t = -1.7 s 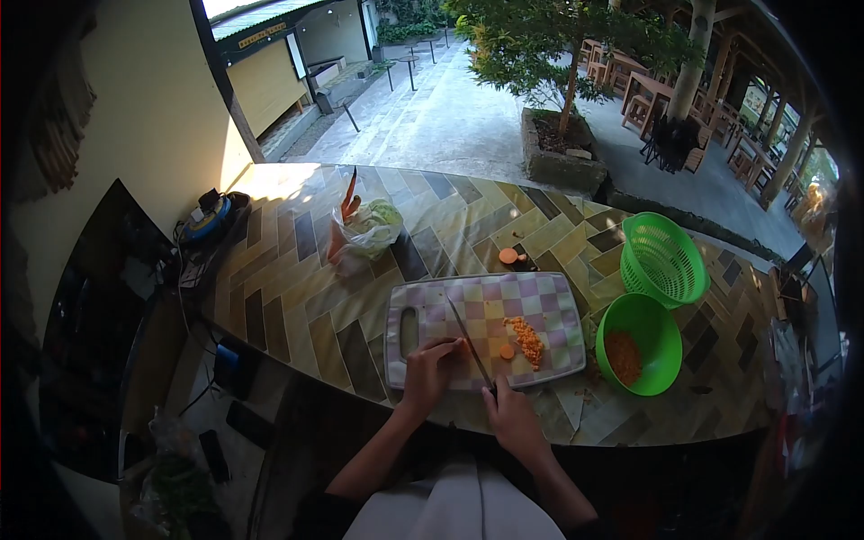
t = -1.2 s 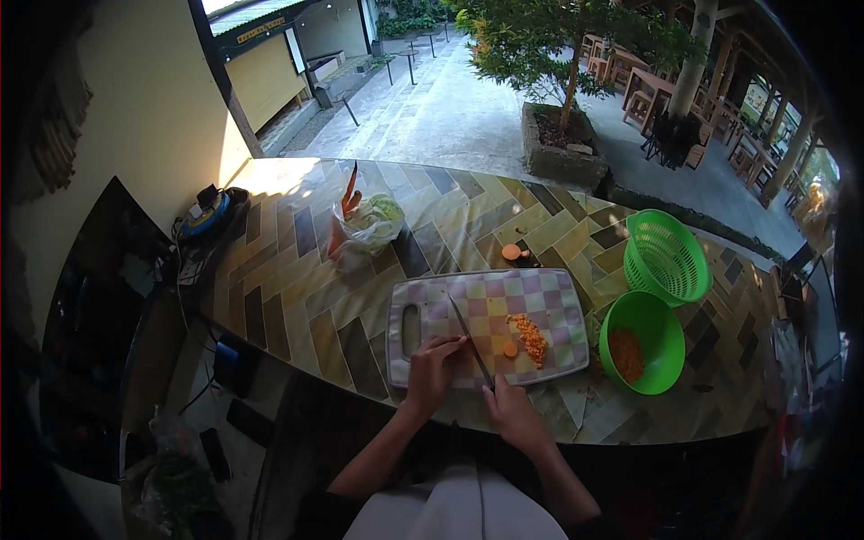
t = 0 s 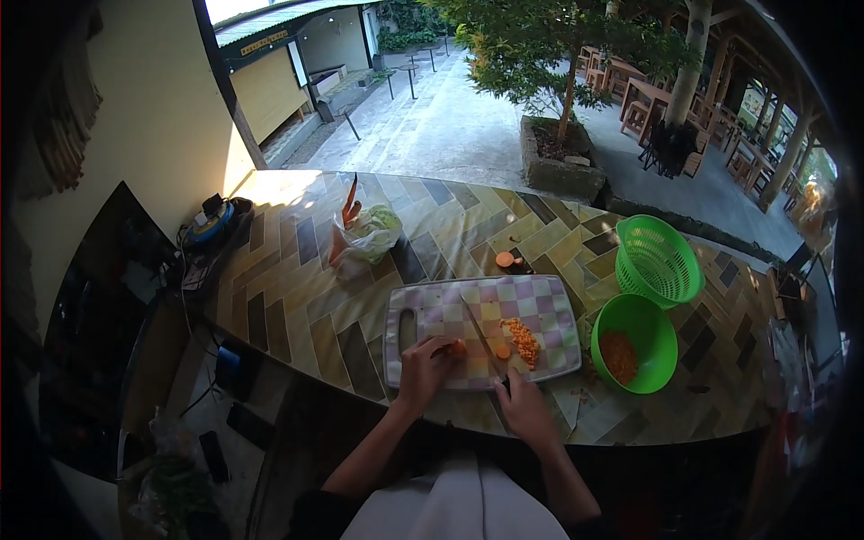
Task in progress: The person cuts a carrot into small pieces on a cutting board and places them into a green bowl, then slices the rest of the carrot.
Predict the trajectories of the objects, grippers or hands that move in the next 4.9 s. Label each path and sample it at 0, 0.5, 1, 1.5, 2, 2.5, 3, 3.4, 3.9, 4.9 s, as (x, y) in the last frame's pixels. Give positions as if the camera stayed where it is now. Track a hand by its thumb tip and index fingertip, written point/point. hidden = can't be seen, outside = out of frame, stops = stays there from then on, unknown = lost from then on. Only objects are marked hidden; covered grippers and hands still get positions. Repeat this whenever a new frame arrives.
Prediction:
kitchen knife with black handle: (487, 348) (469, 357) (463, 343) (477, 344) (464, 353) (461, 344) (482, 345) (467, 360) (459, 344) (462, 356)
right hand: (494, 383)/(506, 383) (478, 391)/(490, 389) (468, 379)/(480, 376) (488, 383)/(499, 386) (474, 390)/(487, 392) (467, 377)/(479, 381) (488, 380)/(501, 379) (478, 391)/(489, 392) (465, 377)/(477, 379) (473, 391)/(486, 392)

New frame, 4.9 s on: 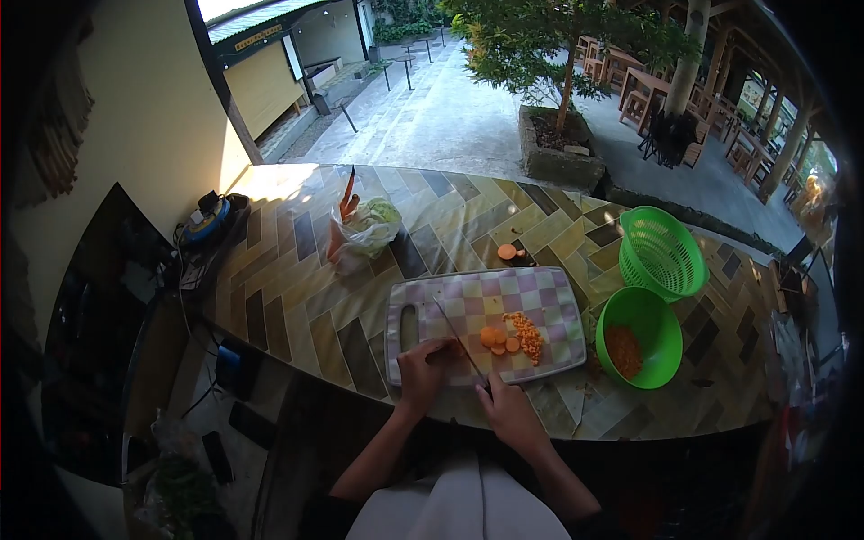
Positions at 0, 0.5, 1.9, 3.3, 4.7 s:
right hand: (477, 388)/(490, 388) (471, 378)/(484, 379) (496, 406)/(507, 405) (489, 389)/(499, 388) (472, 386)/(486, 384)

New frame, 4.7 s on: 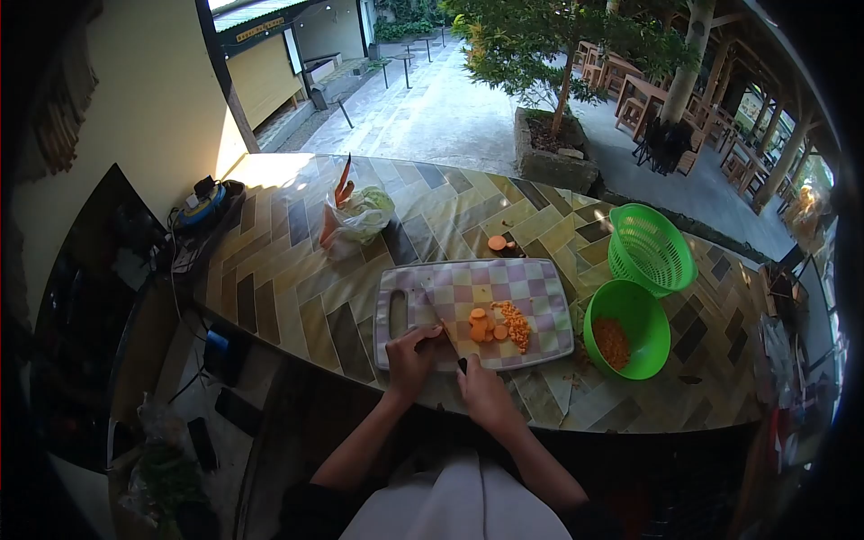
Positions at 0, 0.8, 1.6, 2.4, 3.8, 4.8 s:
kitchen knife with black handle: (450, 337) (452, 347) (447, 341) (451, 345) (455, 340) (479, 337)
right hand: (459, 371)/(473, 371) (462, 381)/(474, 379) (454, 374)/(468, 373) (455, 378)/(469, 376) (466, 383)/(477, 385) (490, 386)/(504, 380)

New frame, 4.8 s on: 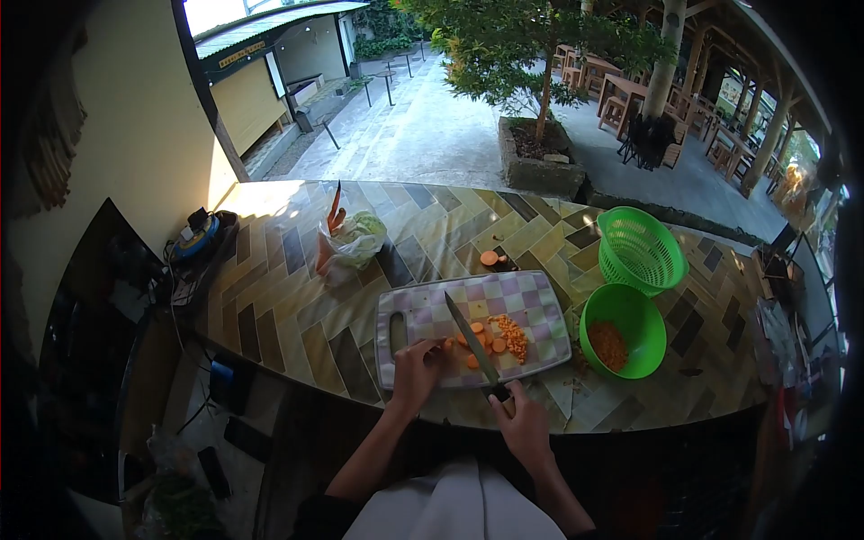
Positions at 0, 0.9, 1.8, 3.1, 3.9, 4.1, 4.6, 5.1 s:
kitchen knife with black handle: (478, 352) (532, 367) (484, 368) (467, 356) (525, 341) (527, 347) (499, 353) (505, 355)
carrot piece: (447, 346) (471, 333) (463, 353) (446, 346) hidden hidden hidden hidden
pile of round carrot slices: (479, 343) (479, 343) (479, 343) (479, 343) (487, 338) (480, 336) (446, 314) (440, 305)
left hand: (442, 351)/(445, 337) (480, 333)/(474, 330) (464, 363)/(456, 354) (444, 348)/(447, 338) (493, 351)/(494, 327) (493, 353)/(496, 337) (452, 328)/(457, 312) (466, 320)/(463, 310)
right hand: (492, 398)/(505, 391) (546, 420)/(558, 416) (508, 401)/(517, 399) (480, 398)/(491, 401) (530, 392)/(535, 400) (531, 395)/(538, 403) (512, 393)/(520, 401) (519, 395)/(528, 405)

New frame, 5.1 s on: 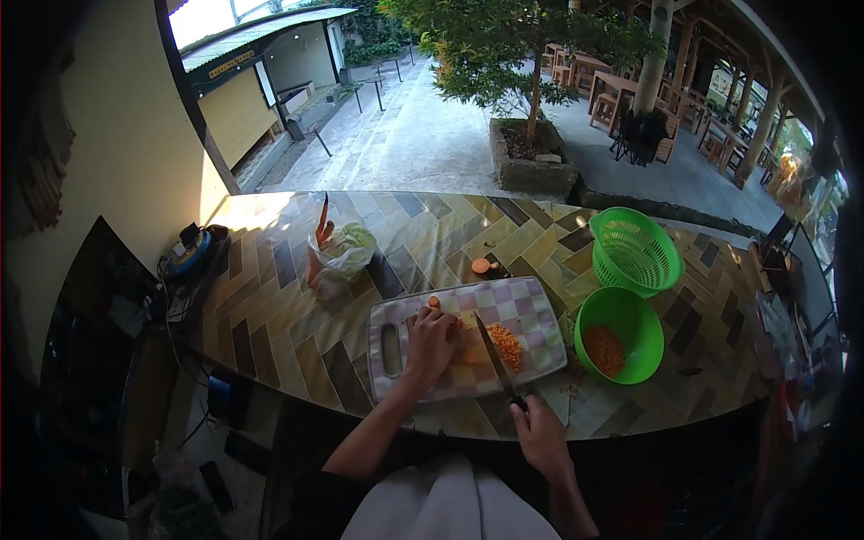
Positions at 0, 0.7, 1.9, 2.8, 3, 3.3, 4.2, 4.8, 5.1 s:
kitchen knife with black handle: (498, 366) (498, 364) (511, 357) (494, 371) (488, 366) (489, 367) (481, 354) stops
small stack of carrot slices: hidden (465, 351) (445, 359) (469, 363) (471, 362) (475, 360) (472, 354) stops
left hand: (458, 331)/(455, 321) (469, 350)/(470, 342) (447, 364)/(443, 350) (471, 368)/(470, 360) stops
right hand: (514, 405)/(523, 415) (519, 397)/(526, 401) (518, 389)/(524, 398) (507, 410)/(515, 414) (505, 406)/(512, 410) (500, 407)/(511, 409) (488, 400)/(500, 397) (486, 397)/(498, 393) (480, 387)/(494, 384)

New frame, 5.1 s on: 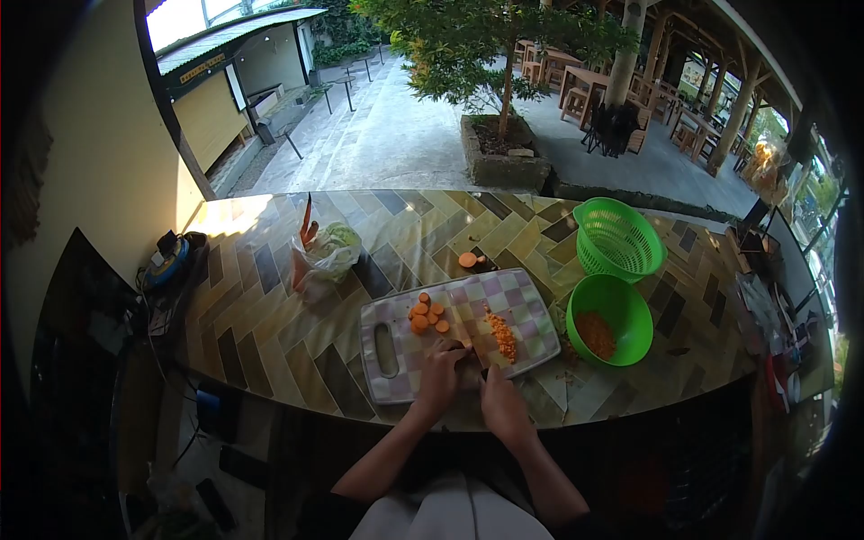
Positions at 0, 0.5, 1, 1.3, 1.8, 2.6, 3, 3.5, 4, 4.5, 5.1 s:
kitchen knife with black handle: (473, 346) (474, 348) (473, 343) (472, 346) (472, 345) (470, 347) (472, 338) (468, 343) (467, 343) (474, 345) (492, 378)
small stack of carrot slices: (466, 347) (464, 347) (466, 349) (465, 348) (465, 349) (464, 350) (464, 351) (464, 352) (463, 352) (460, 351) (488, 364)
left hand: (464, 357)/(470, 349) (464, 359)/(468, 348) (464, 358)/(467, 348) (467, 358)/(466, 349) (467, 357)/(465, 349) (464, 358)/(463, 349) (463, 359)/(462, 349) (463, 358)/(463, 350) (464, 357)/(464, 349) (463, 357)/(462, 348) (485, 374)/(497, 358)
right hand: (479, 379)/(492, 376) (484, 387)/(496, 385) (483, 379)/(494, 379) (480, 384)/(491, 381) (481, 382)/(491, 386) (477, 384)/(488, 385) (476, 373)/(486, 374) (470, 376)/(482, 378) (473, 379)/(484, 383) (484, 381)/(494, 384) (507, 402)/(515, 383)

